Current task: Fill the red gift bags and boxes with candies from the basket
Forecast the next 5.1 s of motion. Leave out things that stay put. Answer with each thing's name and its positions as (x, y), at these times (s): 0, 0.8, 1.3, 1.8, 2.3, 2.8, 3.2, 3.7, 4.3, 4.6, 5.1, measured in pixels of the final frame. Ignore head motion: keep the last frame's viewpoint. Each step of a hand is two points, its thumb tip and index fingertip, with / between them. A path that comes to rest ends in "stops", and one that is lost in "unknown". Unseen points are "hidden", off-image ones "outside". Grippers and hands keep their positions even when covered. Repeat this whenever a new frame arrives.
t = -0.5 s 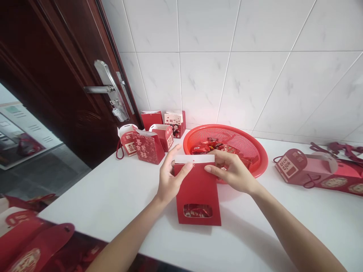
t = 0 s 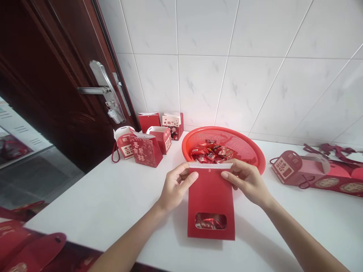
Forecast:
plain red gift bag with window: (211, 201) (213, 205) (213, 204) (212, 204) (212, 200) (214, 197) (212, 198) (210, 200) (211, 197) (210, 197) (257, 201)
left hand: (199, 172)/(200, 172) (201, 177)/(204, 174) (196, 177)/(201, 179) (202, 174)/(204, 177) (202, 176)/(203, 177) (203, 176)/(203, 182) (203, 177)/(201, 185) (204, 179)/(203, 184) (199, 173)/(200, 176) (198, 173)/(199, 176) (203, 177)/(206, 178)
right hand: (222, 172)/(230, 178) (233, 176)/(225, 175) (227, 180)/(223, 174) (227, 179)/(226, 170) (227, 180)/(224, 180) (227, 180)/(226, 180) (227, 183)/(225, 182) (226, 187)/(224, 185) (228, 184)/(225, 185) (227, 184)/(225, 185) (281, 169)/(275, 176)

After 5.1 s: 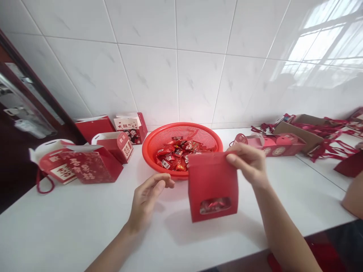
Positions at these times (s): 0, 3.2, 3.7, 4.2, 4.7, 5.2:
plain red gift bag with window: (213, 187) (272, 153) stops
red floral gift bag with gold characters: (94, 165) (155, 193) (158, 191) (158, 193) (155, 197) (155, 197)
left hand: (164, 180)/(170, 179) (148, 175)/(148, 166) (148, 175)/(149, 166) (146, 175)/(144, 162) (130, 170)/(136, 159) (130, 169)/(139, 159)

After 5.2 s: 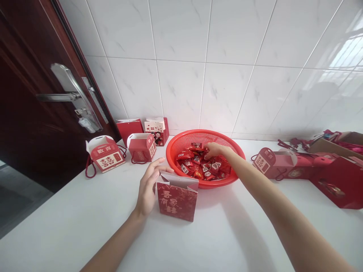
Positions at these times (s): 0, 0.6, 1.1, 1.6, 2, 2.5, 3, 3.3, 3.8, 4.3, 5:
red candy packet with gold print: hidden hidden (205, 150) (201, 142) (205, 151) (205, 153) (208, 143) hidden hidden hidden hidden
left hand: (157, 169)/(163, 161) (158, 169)/(165, 162) (160, 169)/(166, 163) (160, 169)/(167, 163) (161, 170)/(168, 164) (163, 170)/(170, 165) (162, 170)/(170, 166) (163, 171)/(171, 166) (163, 171)/(171, 166) (161, 169)/(170, 165) (168, 167)/(170, 175)

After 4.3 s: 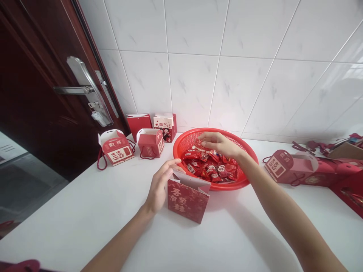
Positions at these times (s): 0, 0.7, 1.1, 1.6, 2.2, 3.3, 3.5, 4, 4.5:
red and white flower-print candy packet: hidden (183, 163) (184, 162) (182, 164) (183, 164) (186, 169) stops
left hand: (172, 166)/(180, 162) (179, 164)/(179, 172) (181, 165)/(182, 167) (183, 165)/(182, 163) (183, 165)/(182, 164) (183, 167)/(183, 163) (182, 165)/(183, 164) (181, 164)/(181, 168) (183, 165)/(182, 168)
right hand: (200, 144)/(196, 144) (179, 169)/(172, 161) (179, 166)/(180, 165) (208, 154)/(208, 155) (210, 169)/(212, 164) (178, 160)/(175, 155) (178, 161)/(176, 156) (206, 150)/(199, 148) (209, 158)/(208, 158)

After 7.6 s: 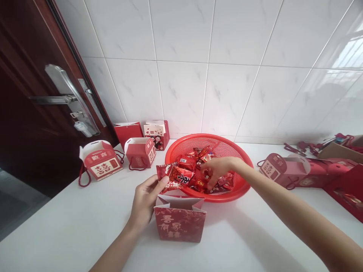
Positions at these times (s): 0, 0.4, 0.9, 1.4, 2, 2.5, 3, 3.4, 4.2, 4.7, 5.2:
red floral gift bag with gold characters: (180, 221) (180, 221) (180, 221) (180, 221) (180, 221) (180, 221) (180, 221) (180, 221) (187, 223) (202, 226) (216, 226)
red and white flower-print candy packet: (173, 186) (172, 185) (173, 186) (172, 185) (160, 180) (158, 185) (162, 189) (164, 192) (169, 262) (194, 266) hidden
dark red candy packet with white label: (163, 172) (164, 171) (164, 171) (163, 170) (151, 166) (149, 167) (155, 170) (155, 173) (184, 262) (211, 265) outside
orange-red snack packet with black lettering: (181, 176) (184, 178) (182, 177) (183, 176) (169, 170) (166, 170) (171, 174) (174, 177) (183, 192) (196, 193) (217, 202)
small red and gold candy: hidden hidden hidden (199, 165) (191, 173) (182, 169) (187, 171) (191, 174) (205, 183) (221, 184) (241, 190)
left hand: (172, 177)/(170, 179) (172, 176)/(168, 181) (172, 177)/(171, 177) (169, 177)/(167, 182) (155, 171)/(158, 172) (153, 174)/(160, 171) (154, 178)/(158, 181) (153, 181)/(159, 178) (168, 251)/(177, 251) (194, 252)/(200, 254) (218, 265)/outside
right hand: (210, 185)/(205, 176) (202, 170)/(201, 174) (200, 176)/(199, 177) (199, 176)/(198, 172) (176, 164)/(181, 162) (160, 175)/(170, 178) (169, 177)/(177, 181) (170, 183)/(174, 182) (188, 199)/(191, 200) (200, 199)/(208, 199) (228, 206)/(225, 205)

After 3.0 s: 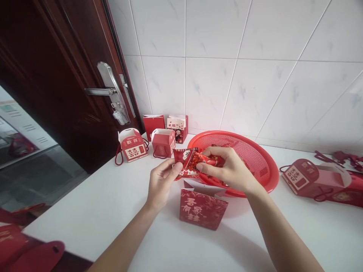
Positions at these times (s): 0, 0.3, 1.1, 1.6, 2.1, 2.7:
red floral gift bag with gold characters: (202, 207) (202, 207) (208, 208) (221, 214) (234, 217) (232, 221)
red and white flower-print candy packet: (188, 174) (190, 176) (198, 231) (219, 240) hidden hidden
dark red candy packet with white label: (182, 156) (182, 158) (210, 234) (234, 244) (256, 267) outside
orange-red snack packet with black lettering: (196, 162) (200, 164) (208, 178) (221, 181) (241, 192) (237, 194)
small red and gold candy: (212, 160) (217, 162) (230, 173) (246, 176) (266, 185) (263, 189)
left hand: (182, 163)/(183, 167) (182, 165)/(185, 164) (197, 223)/(203, 225) (219, 229)/(223, 233) (239, 247)/(248, 258) (237, 263)/(233, 271)
right hand: (196, 164)/(202, 168) (198, 168)/(200, 168) (213, 185)/(216, 187) (225, 186)/(232, 188) (252, 198)/(249, 196) (249, 199)/(251, 200)

